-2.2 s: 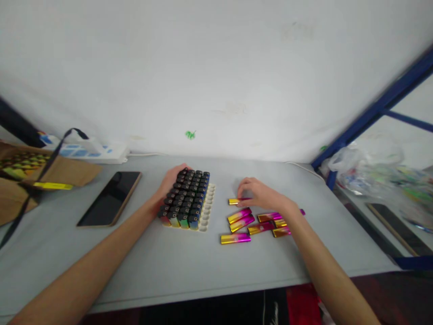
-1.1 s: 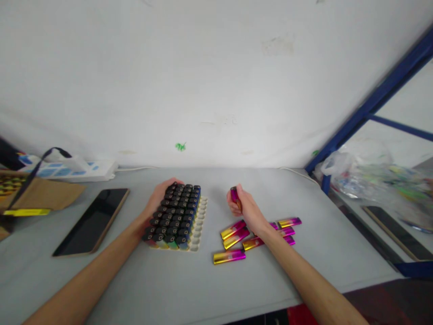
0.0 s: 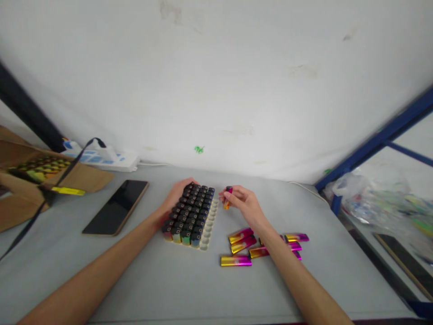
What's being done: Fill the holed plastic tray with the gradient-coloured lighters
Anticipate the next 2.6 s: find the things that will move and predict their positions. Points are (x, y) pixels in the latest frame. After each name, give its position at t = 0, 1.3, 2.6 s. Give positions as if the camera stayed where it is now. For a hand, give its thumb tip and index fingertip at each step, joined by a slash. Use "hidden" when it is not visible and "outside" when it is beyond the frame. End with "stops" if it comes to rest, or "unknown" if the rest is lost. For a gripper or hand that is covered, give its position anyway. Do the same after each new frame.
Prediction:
pink-gold gradient lighter: (228, 197) (219, 194) (219, 194)
pink-gold gradient lighter: (241, 236) (237, 219) (251, 198)
right hand: (226, 194)/(225, 194) (244, 221)/(245, 220) (243, 197)/(247, 207)

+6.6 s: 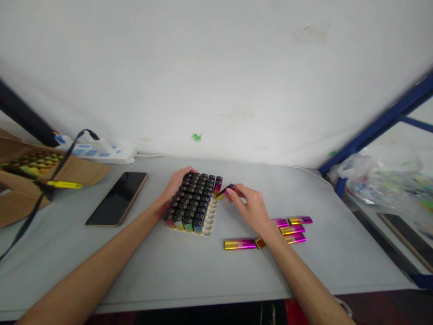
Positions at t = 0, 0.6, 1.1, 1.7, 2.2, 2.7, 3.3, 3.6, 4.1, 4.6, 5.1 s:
pink-gold gradient lighter: (240, 244) (240, 244) (240, 241) (235, 196) (250, 188) (254, 191) (221, 195) (219, 196) (216, 194) stops
pink-gold gradient lighter: (279, 223) (279, 223) (279, 223) (279, 223) (279, 223) (279, 223) (279, 223) (279, 223) (279, 223) (270, 220) (243, 205)
pink-gold gradient lighter: (262, 243) (262, 243) (262, 243) (262, 243) (262, 243) (262, 243) (262, 243) (262, 243) (262, 243) (264, 230) (239, 213)
pink-gold gradient lighter: (300, 220) (300, 220) (300, 220) (300, 220) (300, 220) (300, 220) (300, 220) (300, 220) (300, 220) (293, 210) (264, 194)
pink-gold gradient lighter: (294, 239) (294, 239) (294, 239) (294, 239) (294, 239) (294, 239) (294, 239) (294, 239) (294, 239) (281, 241) (257, 221)
right hand: (228, 191)/(227, 198) (219, 196)/(225, 200) (250, 244)/(251, 236) (237, 185)/(231, 186) (243, 184)/(242, 194) (245, 186)/(249, 201) (221, 193)/(221, 199) (218, 199)/(219, 199) (226, 206)/(230, 210) (265, 238)/(263, 212) (242, 217)/(241, 201)

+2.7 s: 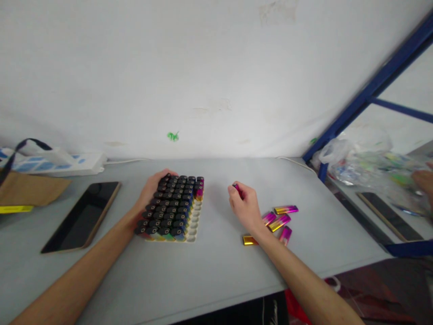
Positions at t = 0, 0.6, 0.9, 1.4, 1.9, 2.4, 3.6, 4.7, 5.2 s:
pink-gold gradient lighter: (237, 189) (200, 199) (198, 200) (197, 196) stops
pink-gold gradient lighter: (268, 219) (268, 219) (268, 219) (268, 219) (257, 216) (229, 204) (226, 187) (224, 184) (202, 200)
pink-gold gradient lighter: (252, 240) (252, 240) (252, 240) (252, 240) (252, 227) (224, 214) (218, 202) stops
pink-gold gradient lighter: (286, 209) (286, 209) (286, 209) (286, 209) (280, 202) (250, 190) hidden (243, 191) (243, 191)
pink-gold gradient lighter: (285, 237) (285, 237) (285, 237) (285, 237) (269, 236) (243, 220) stops
right hand: (227, 185)/(234, 200) (202, 196)/(203, 202) (200, 202)/(202, 202) (209, 208)/(216, 212) (254, 234)/(250, 209) (228, 217)/(227, 200) (223, 179)/(221, 189) (218, 187)/(219, 194) (203, 201)/(210, 211)

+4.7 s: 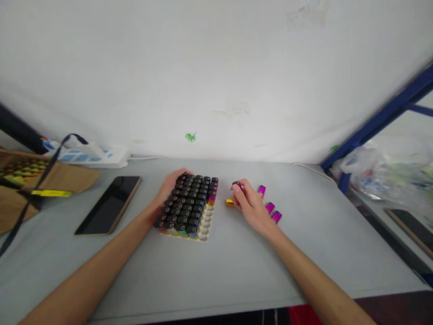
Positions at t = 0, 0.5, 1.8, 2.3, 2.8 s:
pink-gold gradient lighter: (238, 186) (215, 201) (210, 201) stops
pink-gold gradient lighter: (232, 203) (232, 203) (232, 203) (209, 260) (230, 218)
right hand: (233, 189)/(232, 195) (217, 201)/(223, 212) (231, 210)/(237, 208) (214, 274)/(221, 260) (231, 217)/(232, 214)

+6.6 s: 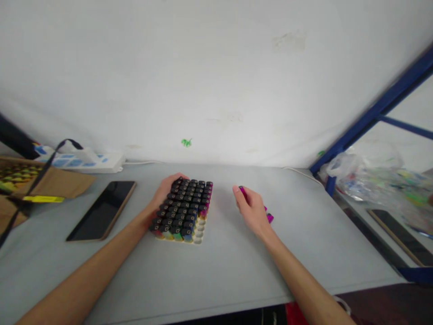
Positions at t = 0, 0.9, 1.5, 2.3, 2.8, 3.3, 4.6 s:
pink-gold gradient lighter: hidden (221, 207) (204, 215) stops
pink-gold gradient lighter: (265, 209) (265, 209) (265, 209) (253, 213) (236, 199) (239, 202) (220, 212)

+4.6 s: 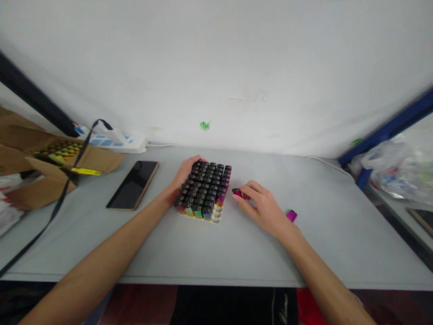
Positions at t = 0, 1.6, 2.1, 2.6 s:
pink-gold gradient lighter: (240, 194) (218, 204) stops
pink-gold gradient lighter: (291, 217) (255, 163) (255, 170) (255, 176)
right hand: (235, 197)/(238, 202) (251, 165)/(251, 173) unknown

